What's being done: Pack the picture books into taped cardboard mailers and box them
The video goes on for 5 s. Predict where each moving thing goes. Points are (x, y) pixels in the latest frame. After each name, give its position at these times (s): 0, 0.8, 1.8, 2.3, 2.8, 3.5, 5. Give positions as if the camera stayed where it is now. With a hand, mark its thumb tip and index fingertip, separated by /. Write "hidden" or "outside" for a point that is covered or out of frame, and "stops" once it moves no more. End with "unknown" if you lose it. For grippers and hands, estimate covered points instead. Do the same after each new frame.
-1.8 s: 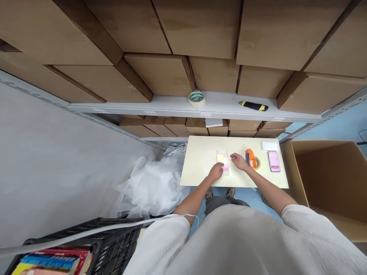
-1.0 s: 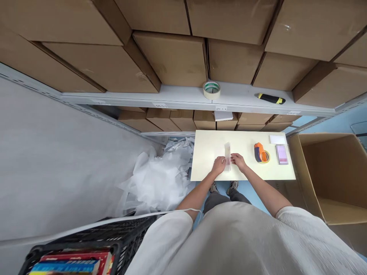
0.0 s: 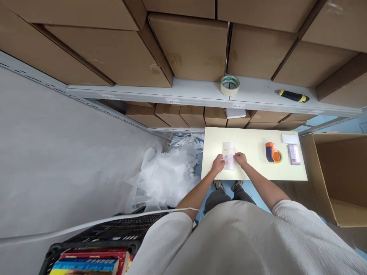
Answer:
wrapped pink picture book: (229, 156) (221, 146) (212, 143) (215, 141) stops
left hand: (223, 162)/(224, 156) (218, 158)/(220, 151) (212, 158)/(213, 150) (219, 170)/(218, 161) (221, 211)/(215, 199) outside unknown
right hand: (235, 157)/(234, 155) (226, 148)/(226, 146) (224, 149)/(222, 147) (232, 160)/(229, 159) (227, 190)/(224, 189) outside unknown

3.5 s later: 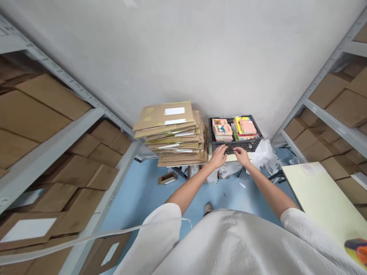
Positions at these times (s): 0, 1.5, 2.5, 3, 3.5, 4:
small cardboard box with white labels: (165, 115) (176, 121) (181, 123) (194, 122) (242, 129) (297, 165)
left hand: (225, 155)/(228, 147) (173, 134)/(168, 124) (173, 134)/(179, 129) (182, 131)/(190, 125) (244, 139)/(253, 137) (310, 176)/(320, 179)
right hand: (235, 151)/(232, 151) (187, 133)/(186, 123) (186, 133)/(182, 127) (201, 131)/(196, 124) (261, 145)/(257, 137) (328, 192)/(325, 182)

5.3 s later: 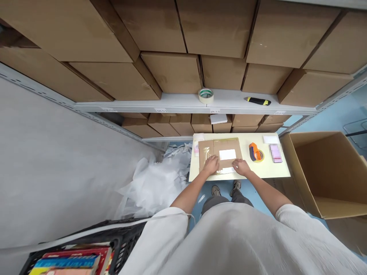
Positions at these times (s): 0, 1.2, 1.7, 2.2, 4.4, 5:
small cardboard box with white labels: (220, 155) (221, 155) (228, 144) (226, 145) (230, 156) (230, 155)
left hand: (217, 162)/(220, 159) (205, 158)/(200, 152) (208, 147)/(205, 143) (210, 139)/(209, 134) (218, 153)/(219, 144) (232, 162)/(235, 154)
right hand: (234, 166)/(232, 164) (240, 151)/(244, 147) (246, 147)/(251, 145) (250, 144)/(245, 145) (246, 154)/(244, 146) (246, 153)/(244, 148)

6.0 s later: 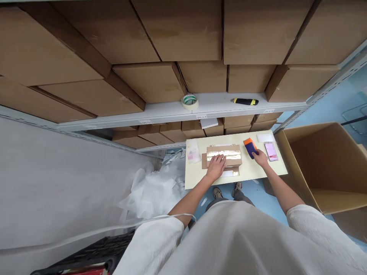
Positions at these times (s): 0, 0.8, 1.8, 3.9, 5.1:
small cardboard box with white labels: (224, 159) (221, 163) (223, 166) (224, 160) (224, 162)
orange and blue tape dispenser: (251, 148) (227, 153) (235, 155) (223, 153) (226, 154)
left hand: (225, 165)/(227, 157) (222, 165)/(226, 158) (223, 149)/(221, 148) (207, 156)/(203, 153) (217, 163)/(214, 147)
right hand: (252, 152)/(252, 153) (235, 152)/(234, 148) (242, 161)/(244, 153) (236, 155)/(234, 150) (235, 156)/(230, 150)

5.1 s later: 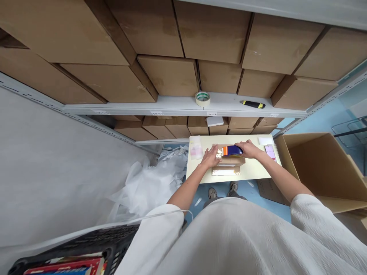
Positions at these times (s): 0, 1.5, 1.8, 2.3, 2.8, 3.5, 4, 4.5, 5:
small cardboard box with white labels: (228, 160) (230, 157) (230, 156) (231, 157) (230, 158) (232, 158) (228, 158) (231, 153) (228, 149)
orange and blue tape dispenser: (232, 150) (261, 151) (258, 150) (256, 152) (259, 148) (257, 148) (258, 152) stops
left hand: (220, 160)/(219, 144) (220, 160)/(220, 145) (220, 160)/(221, 145) (221, 160)/(221, 146) (220, 160)/(221, 146) (223, 160)/(224, 149) (225, 164)/(222, 151) (217, 144)/(212, 140) (216, 159)/(212, 151)
right hand: (239, 154)/(235, 148) (263, 157)/(257, 151) (255, 155)/(253, 151) (253, 158)/(252, 154) (257, 156)/(256, 151) (249, 153)/(250, 149) (238, 163)/(238, 153) (247, 144)/(248, 140) (245, 155)/(245, 152)

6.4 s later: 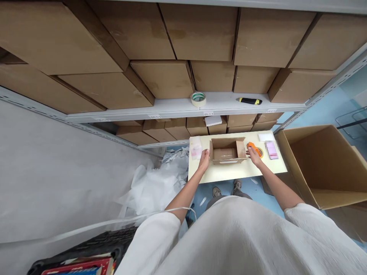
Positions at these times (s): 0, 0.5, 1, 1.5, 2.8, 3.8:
wrapped pink picture book: (196, 148) (196, 148) (196, 148) (196, 148) (197, 147) (228, 151)
left hand: (208, 149)/(209, 150) (221, 152)/(223, 145) (220, 166)/(220, 142) (220, 163)/(219, 144) (198, 151)/(195, 150) (220, 150)/(222, 148)

